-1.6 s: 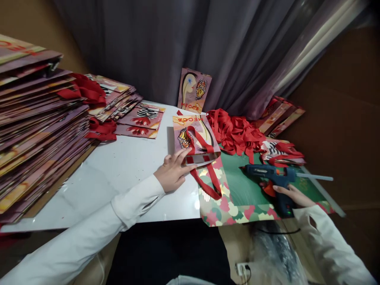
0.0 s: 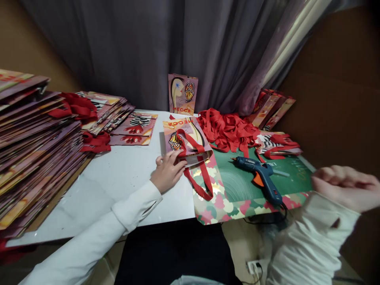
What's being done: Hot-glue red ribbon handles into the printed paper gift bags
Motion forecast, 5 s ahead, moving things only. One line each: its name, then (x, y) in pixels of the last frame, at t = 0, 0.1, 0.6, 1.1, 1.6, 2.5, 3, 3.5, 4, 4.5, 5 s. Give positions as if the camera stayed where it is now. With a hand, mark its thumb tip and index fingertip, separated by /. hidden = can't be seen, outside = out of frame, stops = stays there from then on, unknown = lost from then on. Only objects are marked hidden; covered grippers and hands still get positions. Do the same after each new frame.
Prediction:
left hand: (183, 168)/(185, 164) (184, 166)/(184, 165) (180, 160)/(185, 161) (186, 166)/(191, 162) (194, 166)/(195, 160) (189, 162)/(189, 159) (280, 221)/(270, 189) (269, 184)/(292, 205) (262, 175)/(292, 192) (278, 187)/(290, 204) (225, 139)/(251, 138)
right hand: (353, 165)/(319, 154) (307, 160)/(293, 149) (206, 164)/(203, 164) (199, 157)/(198, 157) (199, 164)/(195, 159) (212, 162)/(206, 155) (272, 185)/(232, 177) (311, 198)/(265, 178) (306, 212)/(289, 194) (282, 211)/(272, 216) unknown

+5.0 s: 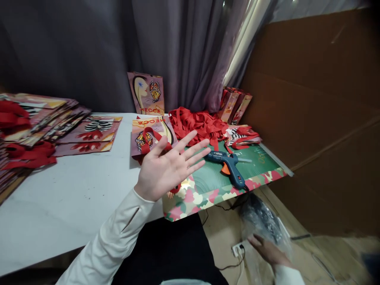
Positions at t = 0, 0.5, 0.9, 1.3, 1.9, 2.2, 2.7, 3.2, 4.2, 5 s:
left hand: (171, 134)/(200, 131) (172, 137)/(193, 147) (206, 162)/(209, 163) (215, 178)/(211, 182) (243, 195)/(233, 211) (246, 184)/(251, 215) (244, 189)/(256, 211) (207, 168)/(227, 175) unknown

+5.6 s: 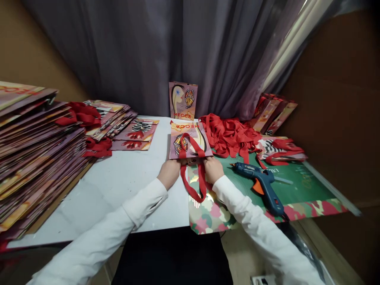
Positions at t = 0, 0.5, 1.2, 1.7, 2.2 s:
left hand: (177, 166)/(181, 166) (175, 155)/(177, 152) (182, 158)/(185, 157) (175, 155)/(175, 157) (177, 159)/(181, 159)
right hand: (206, 164)/(204, 164) (203, 155)/(201, 155) (196, 159)/(192, 156) (205, 155)/(200, 155) (200, 161)/(193, 156)

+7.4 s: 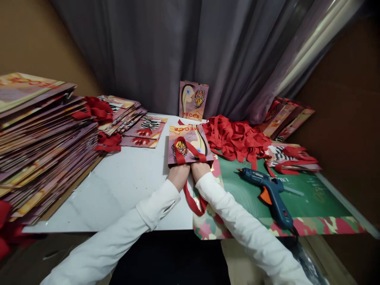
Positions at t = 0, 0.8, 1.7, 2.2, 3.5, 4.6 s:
left hand: (186, 166)/(190, 163) (179, 169)/(185, 165) (176, 176)/(186, 169) (172, 155)/(176, 154) (174, 162)/(172, 166) (181, 160)/(168, 142)

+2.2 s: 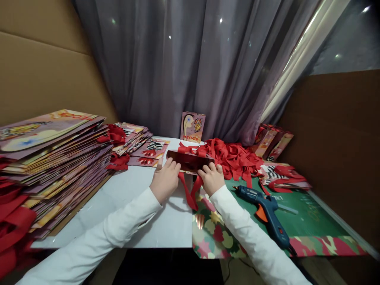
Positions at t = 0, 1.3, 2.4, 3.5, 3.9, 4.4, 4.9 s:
printed gift bag with red handles: (190, 161) (191, 164) (190, 164) (189, 173) (189, 173) (186, 171) (183, 168)
left hand: (175, 172)/(179, 171) (178, 176)/(176, 180) (184, 175)/(174, 160) (182, 185)/(175, 169) (180, 191)/(175, 171) (178, 184)/(171, 169) (165, 173)/(165, 168)
right hand: (203, 174)/(199, 174) (204, 178)/(203, 181) (183, 195)/(189, 179) (209, 193)/(195, 183) (178, 195)/(179, 195) (193, 185)/(189, 183) (213, 183)/(210, 164)

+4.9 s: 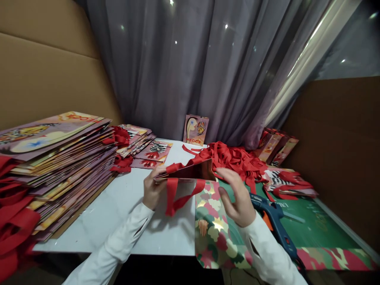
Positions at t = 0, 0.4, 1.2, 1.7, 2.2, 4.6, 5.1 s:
printed gift bag with red handles: (188, 172) (190, 206) (197, 213) (196, 218) (195, 215) (25, 133) (25, 133)
left hand: (170, 177)/(169, 172) (174, 172)/(166, 185) (183, 185)/(182, 181) (170, 211)/(157, 188) (175, 222)/(175, 203) unknown
right hand: (219, 189)/(216, 168) (212, 181)/(209, 177) (224, 199)/(219, 194) (228, 211)/(226, 193) (224, 204)/(219, 194) (143, 120)/(141, 117) (195, 124)/(197, 117)

